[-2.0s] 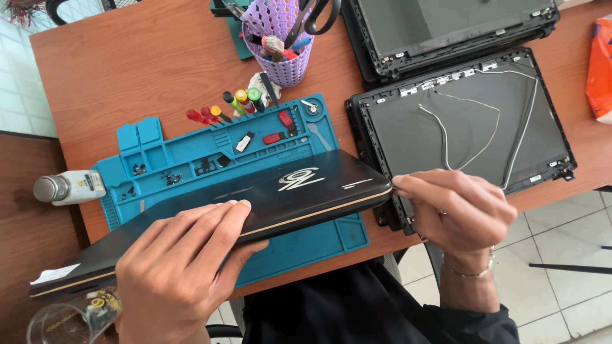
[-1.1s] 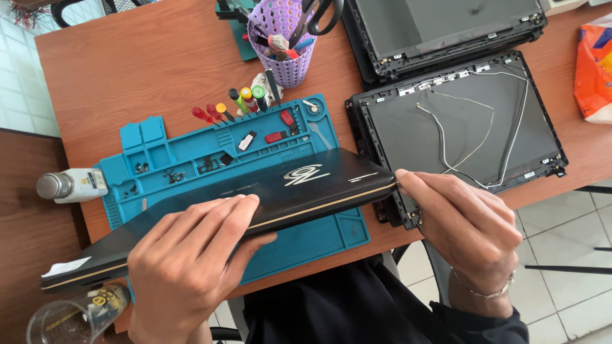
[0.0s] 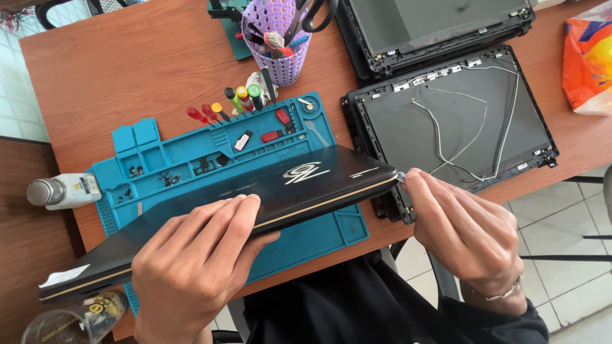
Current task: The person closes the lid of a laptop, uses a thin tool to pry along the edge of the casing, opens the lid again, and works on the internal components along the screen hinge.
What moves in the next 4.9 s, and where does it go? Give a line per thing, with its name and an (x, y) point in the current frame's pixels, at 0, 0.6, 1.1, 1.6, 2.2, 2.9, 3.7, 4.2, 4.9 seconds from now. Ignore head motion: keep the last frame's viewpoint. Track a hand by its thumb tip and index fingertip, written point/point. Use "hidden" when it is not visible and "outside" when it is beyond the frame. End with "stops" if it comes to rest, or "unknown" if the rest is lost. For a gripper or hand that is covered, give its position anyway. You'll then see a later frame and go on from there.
black ASUS laptop with gold trim: (229, 213) (226, 215) (221, 219) (217, 225) (216, 222) (213, 226) (215, 223) (218, 223) (217, 229)
right hand: (425, 182)/(418, 168) (420, 203)/(408, 170) (418, 193)/(407, 170) (425, 191)/(406, 168) (425, 201)/(403, 173) (414, 200)/(397, 177) (414, 206)/(396, 182) (394, 219)/(367, 185) (362, 221)/(335, 192)

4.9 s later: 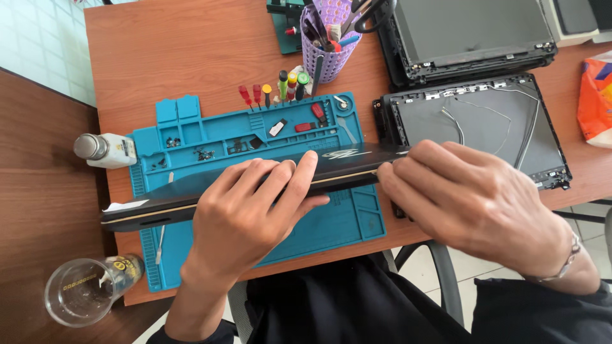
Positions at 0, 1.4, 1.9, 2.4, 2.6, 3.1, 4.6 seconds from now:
black ASUS laptop with gold trim: (270, 184) (279, 185) (283, 187) (280, 190) (281, 189) (287, 190) (297, 184)
thin metal pry tool with black handle: hidden hidden hidden hidden hidden (271, 196) (358, 182)
left hand: (324, 196)/(308, 154) (318, 204)/(298, 165) (297, 206)/(271, 167) (291, 213)/(265, 176) (290, 216)/(266, 177) (265, 214)/(236, 179) (331, 194)/(323, 185)
right hand: (408, 195)/(388, 163) (386, 200)/(363, 173) (381, 198)/(356, 173) (364, 206)/(338, 180) (346, 211)/(318, 186) (326, 212)/(299, 189) (357, 190)/(374, 165)

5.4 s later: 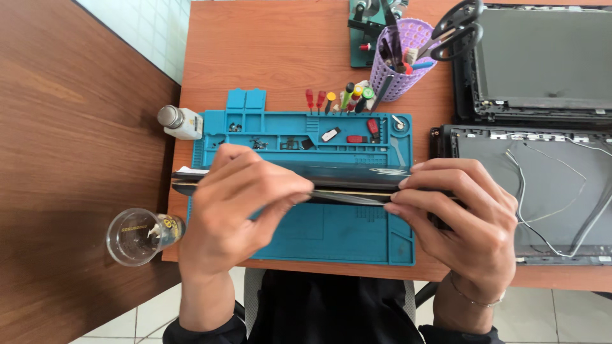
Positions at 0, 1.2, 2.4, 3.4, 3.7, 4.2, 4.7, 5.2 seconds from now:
thin metal pry tool with black handle: (337, 197) (181, 199) (332, 206) (336, 208) (297, 223) (317, 212) stops
left hand: (306, 194)/(300, 187) (194, 196)/(180, 182) (299, 217)/(309, 199) (307, 218)/(310, 205) (306, 229)/(314, 199) (305, 235)/(318, 203) (308, 227)/(322, 201) (310, 227)/(322, 201)
right hand: (388, 202)/(402, 197) (390, 200)/(400, 188) (376, 216)/(391, 204) (372, 214)/(387, 206) (371, 212)/(388, 203) stops

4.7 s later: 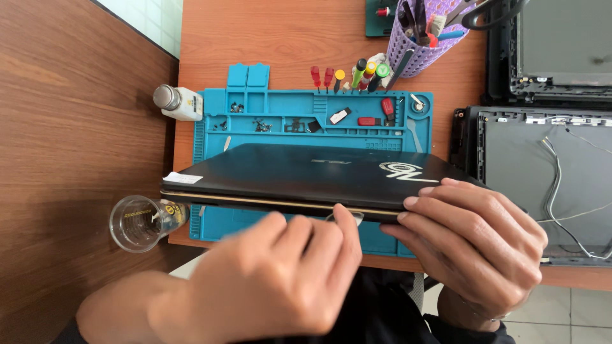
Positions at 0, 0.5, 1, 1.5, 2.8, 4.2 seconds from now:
thin metal pry tool with black handle: (328, 221) (326, 224) (324, 217) (293, 232) (300, 220) (280, 230)
left hand: (315, 238)/(331, 209) (317, 237)/(331, 209) (307, 235)/(323, 202) (303, 229)/(320, 206) (294, 242)/(303, 209) (290, 228)/(302, 202)

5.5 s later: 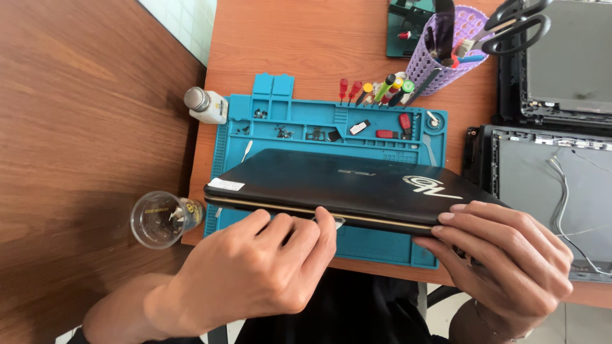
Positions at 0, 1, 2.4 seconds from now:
left hand: (302, 238)/(311, 213) (297, 241)/(306, 214) (288, 224)/(287, 213)

